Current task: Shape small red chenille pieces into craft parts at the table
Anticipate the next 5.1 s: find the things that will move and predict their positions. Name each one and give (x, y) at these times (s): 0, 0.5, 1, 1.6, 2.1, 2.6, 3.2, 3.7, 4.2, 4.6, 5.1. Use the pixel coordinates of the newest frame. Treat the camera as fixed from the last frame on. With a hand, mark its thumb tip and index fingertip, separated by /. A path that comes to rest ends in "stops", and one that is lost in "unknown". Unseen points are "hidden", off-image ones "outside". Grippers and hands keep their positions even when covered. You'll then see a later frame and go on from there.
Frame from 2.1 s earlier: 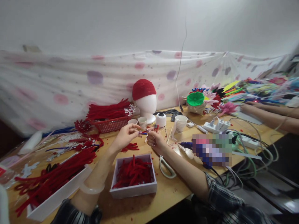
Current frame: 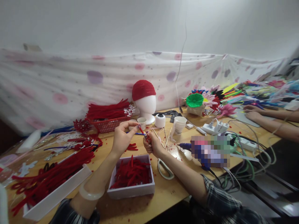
red lighter: (148, 138) (147, 138) (154, 129) (154, 130) (149, 137) (149, 137) (150, 135) (152, 133) (152, 134) (150, 135) (148, 139)
short red chenille piece: (142, 130) (141, 130) (142, 129) (146, 131) (143, 131) (143, 131) (140, 130) (133, 149) hidden hidden hidden
short red chenille piece: hidden hidden hidden hidden hidden hidden hidden hidden (126, 143) (126, 136) (141, 129)
left hand: (139, 125)/(138, 124) (139, 126)/(139, 125) (142, 131)/(145, 133) (144, 131)/(144, 129) (145, 129)/(143, 129) (145, 128)/(142, 128) (142, 126)/(139, 126) (132, 148)/(134, 144) (120, 148)/(122, 148) (125, 135)/(129, 133) (137, 127)/(139, 123)
right hand: (146, 132)/(148, 143) (145, 131)/(148, 143) (149, 129)/(146, 134) (145, 134)/(145, 135) (147, 131)/(150, 143) (146, 132)/(149, 144) (149, 127)/(151, 141) (151, 125)/(153, 138) (151, 126)/(152, 139) (149, 128)/(150, 140) (146, 133)/(149, 143)

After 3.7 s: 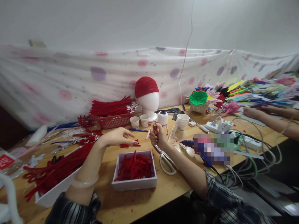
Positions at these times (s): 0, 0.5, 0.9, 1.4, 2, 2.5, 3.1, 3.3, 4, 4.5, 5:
red lighter: (155, 129) (154, 131) (153, 131) (151, 135) (151, 135) (155, 130) (157, 126) (157, 127) (152, 134) stops
short red chenille piece: hidden (129, 139) (129, 133) (144, 125) (145, 126) (145, 125) (147, 125) (149, 125) (143, 127) stops
left hand: (135, 144)/(137, 140) (123, 143)/(125, 143) (129, 132)/(132, 129) (141, 123)/(142, 119) (142, 126)/(145, 122) (141, 125)/(143, 122) (149, 133)/(150, 134) (151, 133)/(151, 134) (145, 125)/(142, 125) stops
right hand: (154, 122)/(156, 135) (153, 123)/(155, 135) (152, 124)/(153, 137) (149, 129)/(152, 139) (149, 129)/(151, 139) (154, 123)/(155, 135) (149, 128)/(151, 131) (148, 131)/(151, 133) (151, 126)/(154, 138) (147, 130)/(151, 141) (148, 129)/(151, 140)

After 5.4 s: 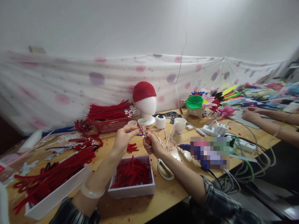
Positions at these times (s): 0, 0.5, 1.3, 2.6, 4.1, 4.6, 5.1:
red lighter: (148, 139) (152, 134) (150, 137) (149, 137) (149, 137) (147, 139) (147, 139)
short red chenille piece: hidden hidden (132, 129) (141, 130) (139, 129) (142, 131) (142, 130)
left hand: (143, 129)/(139, 128) (130, 146)/(132, 146) (130, 127)/(130, 126) (137, 128)/(139, 129) (140, 127)/(138, 127) (144, 130)/(141, 127) (143, 129)/(140, 126)
right hand: (146, 132)/(149, 144) (152, 127)/(152, 139) (149, 131)/(151, 142) (147, 132)/(150, 142) (148, 130)/(149, 142) (146, 133)/(147, 144) (146, 132)/(148, 144)

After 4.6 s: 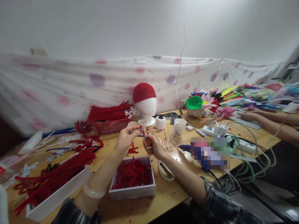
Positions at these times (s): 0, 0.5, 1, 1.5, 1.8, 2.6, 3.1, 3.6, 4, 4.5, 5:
red lighter: (147, 140) (147, 140) (154, 133) (151, 134) (150, 131) (150, 134) (150, 139) (149, 139) (150, 138) (154, 132) (151, 136)
short red chenille piece: (143, 131) (143, 131) (130, 156) hidden hidden hidden hidden hidden hidden hidden hidden
short red chenille piece: hidden hidden hidden hidden hidden (133, 133) (142, 129) (142, 130) (143, 130) (145, 133) (143, 135)
left hand: (144, 130)/(141, 128) (144, 130)/(141, 127) (132, 149)/(131, 150) (133, 147)/(136, 146) (132, 147)/(132, 147) (136, 130)/(135, 128) (138, 126)/(139, 125) (139, 128)/(140, 125) (139, 128)/(140, 125) (145, 136)/(147, 139) (145, 133)/(142, 132)
right hand: (146, 133)/(147, 144) (146, 133)/(148, 145) (156, 125)/(152, 137) (153, 127)/(149, 138) (152, 127)/(144, 132) (147, 129)/(146, 136) (148, 133)/(150, 143) (147, 135)/(149, 143) (147, 134)/(149, 143) (147, 133)/(148, 137) (144, 137)/(143, 141)

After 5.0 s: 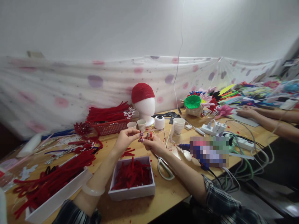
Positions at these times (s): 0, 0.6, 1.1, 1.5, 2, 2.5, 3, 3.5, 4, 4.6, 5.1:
short red chenille piece: (142, 136) (140, 132) (140, 132) (134, 146) hidden hidden hidden hidden hidden hidden hidden
short red chenille piece: hidden hidden hidden hidden hidden (134, 141) (137, 128) (139, 130) (139, 130) (143, 130) (144, 130)
left hand: (143, 134)/(140, 132) (140, 129)/(138, 129) (139, 128)/(137, 128) (137, 143)/(134, 145) (125, 150)/(128, 150) (133, 143)/(137, 139) (134, 128)/(136, 122) (135, 129)/(138, 123) (136, 128)/(138, 123) (141, 136)/(149, 135) (143, 135)/(146, 135)
right hand: (142, 138)/(141, 142) (145, 135)/(146, 143) (145, 132)/(146, 143) (151, 127)/(150, 137) (151, 127)/(150, 137) (149, 128)/(149, 138) (145, 135)/(147, 143) (145, 136)/(146, 143) (151, 127)/(149, 138) (145, 135)/(148, 138) (144, 136)/(146, 137)

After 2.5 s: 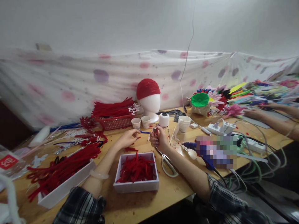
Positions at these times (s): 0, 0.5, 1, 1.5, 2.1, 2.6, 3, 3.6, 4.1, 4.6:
short red chenille piece: (138, 138) (142, 125) (144, 127) (144, 126) (149, 126) (150, 126) (147, 131) stops
left hand: (137, 139)/(141, 135) (140, 124)/(142, 118) (141, 125)/(144, 119) (141, 124)/(143, 119) (147, 133)/(154, 131) (148, 131)/(152, 131) (147, 129)/(147, 130) (144, 127)/(145, 128) (146, 130)/(147, 131) (137, 126)/(138, 132)
right hand: (155, 125)/(154, 135) (150, 131)/(151, 140) (150, 133)/(150, 140) (156, 124)/(153, 135) (150, 132)/(153, 134) (149, 133)/(151, 134) (146, 135)/(148, 137) stops

